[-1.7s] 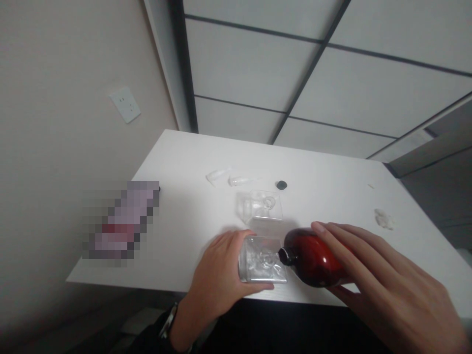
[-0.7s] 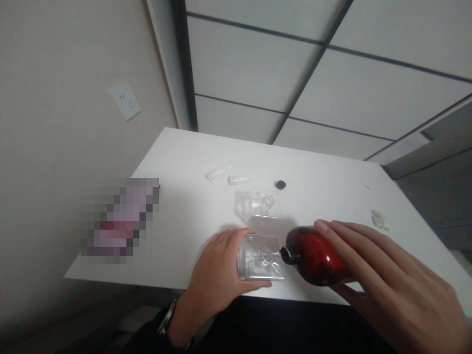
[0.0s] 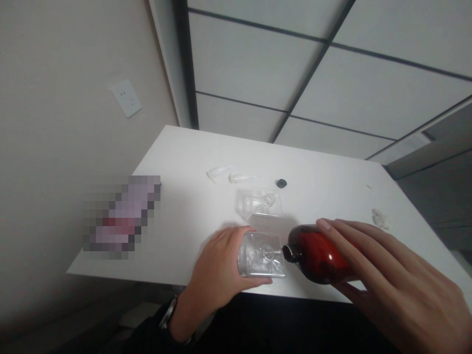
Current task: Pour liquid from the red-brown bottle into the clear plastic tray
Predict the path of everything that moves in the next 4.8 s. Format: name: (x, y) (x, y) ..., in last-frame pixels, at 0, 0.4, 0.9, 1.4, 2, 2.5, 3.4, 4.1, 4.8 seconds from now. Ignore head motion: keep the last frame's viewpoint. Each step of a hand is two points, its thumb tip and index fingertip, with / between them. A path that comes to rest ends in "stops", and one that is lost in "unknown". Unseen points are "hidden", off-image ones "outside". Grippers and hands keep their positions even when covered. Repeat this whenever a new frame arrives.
right hand: (345, 257)/(326, 223) (346, 257)/(324, 223) (348, 257)/(325, 223) (343, 257)/(323, 223) (342, 256)/(321, 222) (338, 257)/(317, 222) (336, 256)/(318, 220) (333, 255)/(313, 220) (339, 255)/(314, 222)

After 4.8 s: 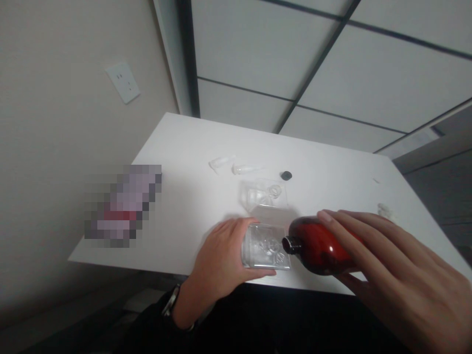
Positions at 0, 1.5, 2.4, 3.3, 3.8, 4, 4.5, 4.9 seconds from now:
red-brown bottle: (324, 246) (321, 247) (370, 235) (389, 236) (395, 259) (399, 266) (374, 261) (367, 256)
clear square plastic container: (266, 247) (264, 245) (222, 217) (219, 205) stops
clear square plastic container: (263, 195) (263, 195) (263, 195) (266, 196) (291, 248) (285, 245) (290, 249) (291, 253)
left hand: (272, 275)/(259, 225) (271, 271)/(257, 225) (226, 234)/(222, 198) (268, 200)/(266, 180) (286, 262)/(289, 223) (279, 262)/(282, 222) (273, 268)/(277, 221) (272, 272)/(279, 221)
right hand: (348, 248)/(326, 213) (340, 253)/(320, 216) (347, 242)/(384, 215) (371, 243)/(400, 217) (366, 264)/(415, 232) (367, 271)/(419, 237) (380, 271)/(412, 232) (375, 269)/(384, 232)

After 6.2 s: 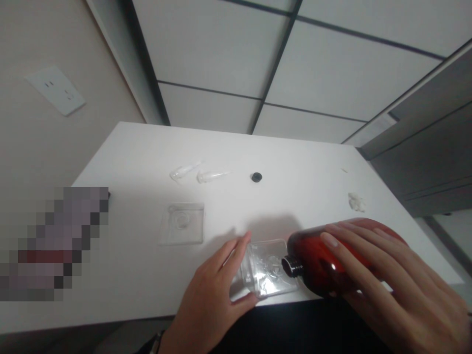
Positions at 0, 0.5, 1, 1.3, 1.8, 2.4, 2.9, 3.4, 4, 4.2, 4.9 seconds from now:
red-brown bottle: (339, 259) (343, 258) (349, 257) (351, 256) (357, 255) (365, 254) (371, 254) (377, 253) (382, 253) (383, 253) (386, 252)
right hand: (344, 263)/(331, 243) (353, 266)/(333, 245) (360, 263)/(338, 244) (362, 263)/(340, 244) (365, 262)/(342, 244) (369, 262)/(345, 246) (379, 267)/(352, 246) (380, 272)/(357, 248) (391, 273)/(361, 244) (393, 274)/(365, 244) (395, 275)/(368, 248)

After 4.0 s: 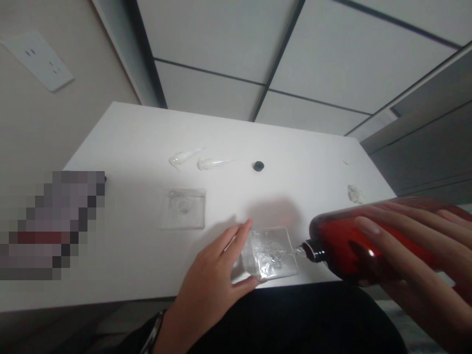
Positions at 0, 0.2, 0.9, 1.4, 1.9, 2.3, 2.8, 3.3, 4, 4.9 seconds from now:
red-brown bottle: (383, 242) (385, 242) (389, 241) (388, 242) (379, 241) (372, 238) (373, 237) (373, 236) (372, 238) (379, 262)
left hand: (250, 275)/(251, 221) (249, 276)/(251, 221) (251, 276)/(251, 222) (249, 274)/(251, 222) (250, 275)/(251, 222) (250, 276)/(252, 222) (251, 274)/(253, 222) (248, 274)/(252, 222) (250, 275)/(253, 222) (184, 249)/(149, 208)
right hand: (388, 261)/(367, 233) (391, 262)/(371, 233) (393, 263)/(374, 237) (391, 256)/(362, 232) (381, 252)/(345, 235) (370, 250)/(334, 235) (379, 253)/(337, 238) (381, 257)/(338, 239) (400, 266)/(338, 245) (341, 269)/(390, 225)

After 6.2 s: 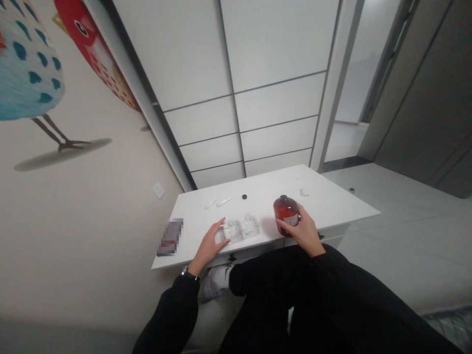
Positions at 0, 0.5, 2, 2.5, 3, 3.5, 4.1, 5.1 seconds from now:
red-brown bottle: (286, 215) (283, 219) (246, 201) (237, 201) stops
left hand: (229, 239)/(225, 219) (236, 237)/(229, 212) (236, 244)/(229, 222) (236, 243)/(229, 220) (237, 241)/(230, 219) stops
right hand: (276, 219)/(286, 200) (274, 222)/(284, 202) (253, 203)/(240, 192) (243, 204)/(229, 195) (244, 204)/(229, 202) (243, 203)/(229, 203) (244, 203)/(226, 204) (245, 202)/(226, 207)

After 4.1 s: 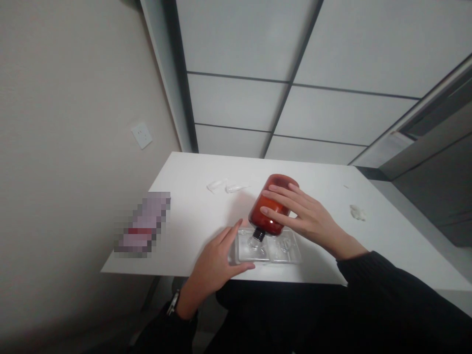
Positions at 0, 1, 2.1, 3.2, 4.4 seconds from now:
red-brown bottle: (274, 206) (276, 206) (278, 207) (283, 209) (316, 214)
left hand: (253, 264)/(244, 220) (254, 264)/(245, 221) (255, 266)/(245, 222) (255, 266)/(246, 221) (262, 263)/(264, 217)
right hand: (281, 210)/(258, 210) (285, 211)/(257, 216) (285, 213)/(256, 219) (286, 217)/(255, 230) (305, 216)/(323, 198)

